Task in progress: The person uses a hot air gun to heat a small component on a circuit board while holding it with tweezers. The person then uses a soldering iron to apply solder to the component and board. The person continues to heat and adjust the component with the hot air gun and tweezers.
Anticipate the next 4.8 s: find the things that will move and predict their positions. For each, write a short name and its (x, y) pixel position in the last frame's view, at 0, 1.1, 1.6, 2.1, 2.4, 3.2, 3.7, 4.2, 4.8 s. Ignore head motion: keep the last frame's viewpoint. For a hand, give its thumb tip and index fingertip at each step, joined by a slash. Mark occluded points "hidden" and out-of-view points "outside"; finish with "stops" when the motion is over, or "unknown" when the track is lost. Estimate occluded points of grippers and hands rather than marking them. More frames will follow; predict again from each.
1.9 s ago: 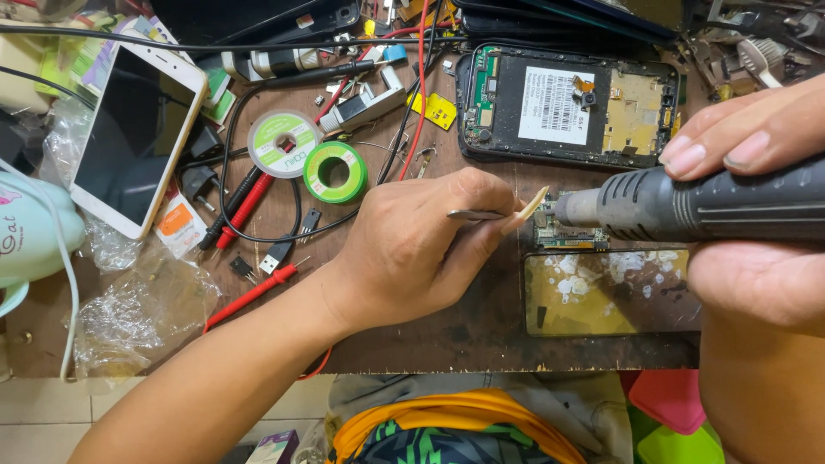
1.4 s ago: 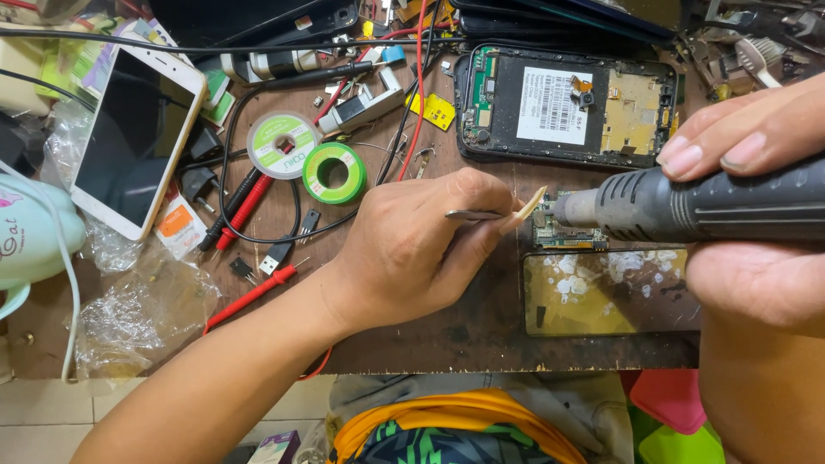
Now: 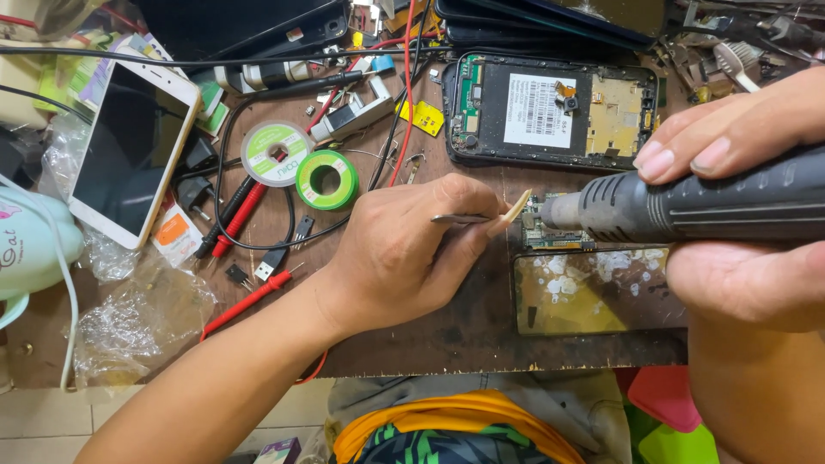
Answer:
right hand: outside/(718, 165) outside/(727, 164) outside/(727, 165) outside/(728, 165) outside/(729, 165) outside/(730, 167) outside/(730, 164) (819, 249)/(724, 162) (818, 256)/(732, 168)

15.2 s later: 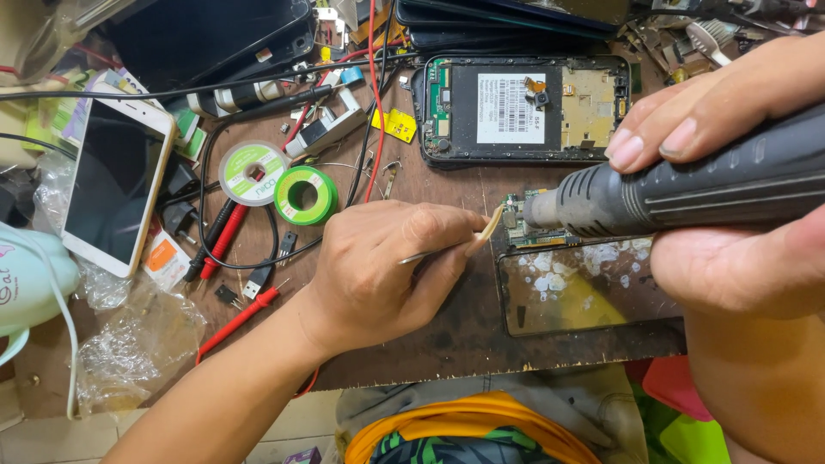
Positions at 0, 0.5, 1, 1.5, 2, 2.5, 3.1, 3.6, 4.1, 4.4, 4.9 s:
black hot air gun: hidden hidden (648, 188) (646, 201) (655, 192) (658, 192) (658, 192) (656, 194) (651, 196) (651, 196) (644, 208)
metal tweezers: (438, 250) (426, 217) (429, 220) (429, 223) (440, 232) (442, 232) (443, 236) (439, 239) (441, 239) (438, 239) (413, 221)
left hand: (471, 242)/(476, 229) (455, 219)/(450, 207) (449, 218)/(454, 202) (453, 220)/(445, 209) (450, 229)/(449, 223) (450, 227)/(445, 226) (446, 231)/(451, 229) (449, 234)/(452, 228) (445, 233)/(446, 232) (445, 233)/(446, 230) (430, 216)/(422, 215)

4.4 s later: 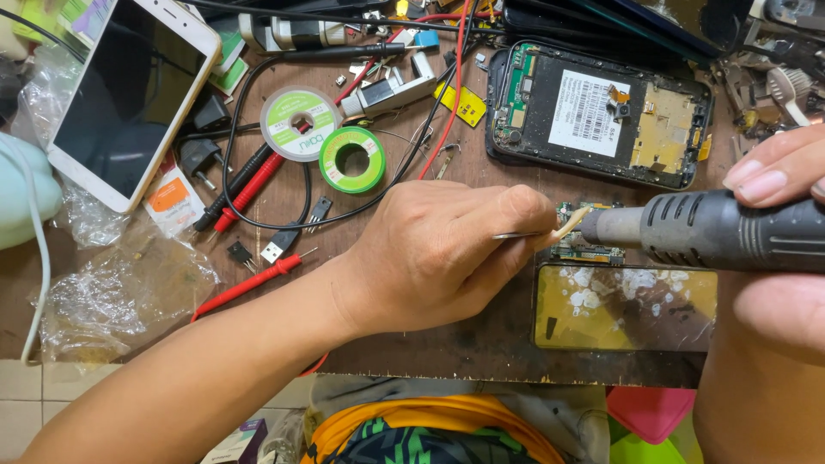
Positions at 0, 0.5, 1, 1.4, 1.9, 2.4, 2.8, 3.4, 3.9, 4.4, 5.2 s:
black hot air gun: (717, 229) (706, 240) (707, 248) (698, 244) (705, 244) (724, 239) (765, 244) outside outside outside outside
metal tweezers: (526, 235) (507, 210) (507, 209) (515, 217) (513, 215) (517, 220) (516, 220) (520, 222) stops
left hand: (536, 230)/(538, 226) (529, 209)/(520, 206) (525, 205)/(519, 204) (532, 217)/(524, 213) (533, 221)/(524, 215) (529, 219)/(530, 215) (547, 220)/(534, 215) (545, 228)/(541, 217) stops
right hand: outside/(782, 198) outside/(784, 208) outside/(759, 229) outside/(775, 215) outside/(786, 220) outside/(784, 209) outside/(792, 202) outside/(802, 196) outside/(793, 209) outside/(802, 198) outside/(798, 196)

